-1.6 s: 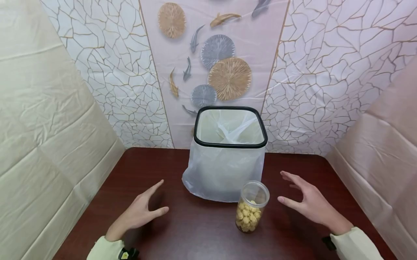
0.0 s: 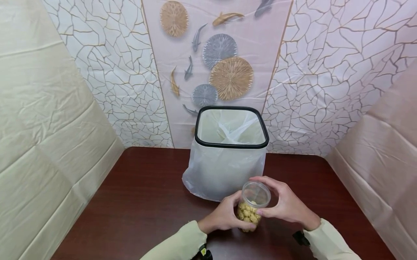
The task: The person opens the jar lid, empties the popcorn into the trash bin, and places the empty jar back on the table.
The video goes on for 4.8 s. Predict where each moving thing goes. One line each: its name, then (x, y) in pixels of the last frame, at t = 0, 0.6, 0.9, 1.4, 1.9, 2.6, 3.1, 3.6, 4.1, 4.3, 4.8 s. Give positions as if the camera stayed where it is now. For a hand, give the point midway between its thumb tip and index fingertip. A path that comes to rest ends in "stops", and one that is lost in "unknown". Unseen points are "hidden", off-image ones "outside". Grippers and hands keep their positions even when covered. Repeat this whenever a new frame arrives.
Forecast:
clear plastic jar: (251, 208) (251, 209) (246, 210) (235, 207) (226, 201) (226, 200) (224, 199) (224, 205) (222, 220) (222, 214) (225, 203)
clear round jar lid: (256, 194) (257, 197) (256, 200) (250, 199) (242, 194) (244, 191) (244, 192) (243, 199) (241, 212) (240, 203) (243, 194)
yellow popcorn: (248, 214) (246, 215) (240, 214) (229, 211) (220, 205) (220, 203) (218, 204) (218, 208) (215, 223) (216, 218) (219, 207)
left hand: (258, 208) (259, 210) (254, 210) (244, 208) (234, 200) (233, 199) (232, 201) (233, 205) (235, 221) (235, 215) (233, 203)
right hand: (257, 193) (256, 197) (256, 199) (252, 197) (245, 192) (243, 191) (240, 194) (239, 199) (241, 212) (241, 203) (242, 193)

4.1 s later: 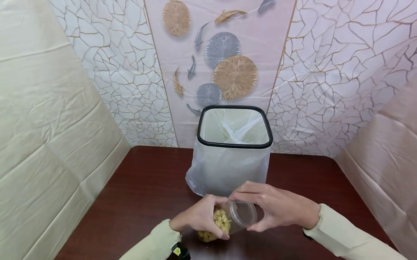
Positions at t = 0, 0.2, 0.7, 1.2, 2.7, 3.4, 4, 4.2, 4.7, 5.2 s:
clear plastic jar: (224, 220) (225, 214) (227, 204) (228, 202) (228, 199) (229, 200) (229, 203) (228, 202) (207, 201) (186, 197)
clear round jar lid: (243, 213) (242, 204) (246, 195) (246, 193) (247, 190) (248, 192) (248, 196) (252, 195) (279, 200) (284, 226)
yellow popcorn: (217, 224) (218, 218) (221, 207) (222, 205) (222, 202) (223, 203) (224, 206) (222, 205) (201, 204) (181, 200)
left hand: (237, 222) (237, 216) (236, 204) (237, 202) (237, 200) (238, 202) (239, 203) (238, 203) (216, 200) (197, 196)
right hand: (242, 213) (242, 204) (244, 194) (246, 192) (249, 191) (248, 190) (251, 196) (255, 193) (278, 199) (284, 224)

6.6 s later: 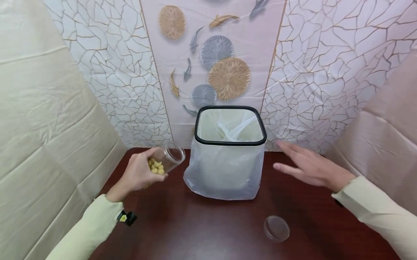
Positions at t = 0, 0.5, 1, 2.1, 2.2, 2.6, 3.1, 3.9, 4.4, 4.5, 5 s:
clear plastic jar: (162, 162) (164, 138) (170, 122) (177, 114) (178, 113) (183, 113) (185, 109) (187, 106) (184, 108) (182, 109) (175, 132)
yellow popcorn: (156, 167) (157, 142) (163, 125) (190, 121) (191, 121) (196, 121) (199, 122) hidden hidden hidden hidden
left hand: (170, 163) (171, 140) (176, 126) (188, 118) (188, 117) (189, 112) (198, 105) (195, 106) (191, 114) (189, 115) (186, 129)
right hand: (278, 153) (269, 128) (259, 128) unknown

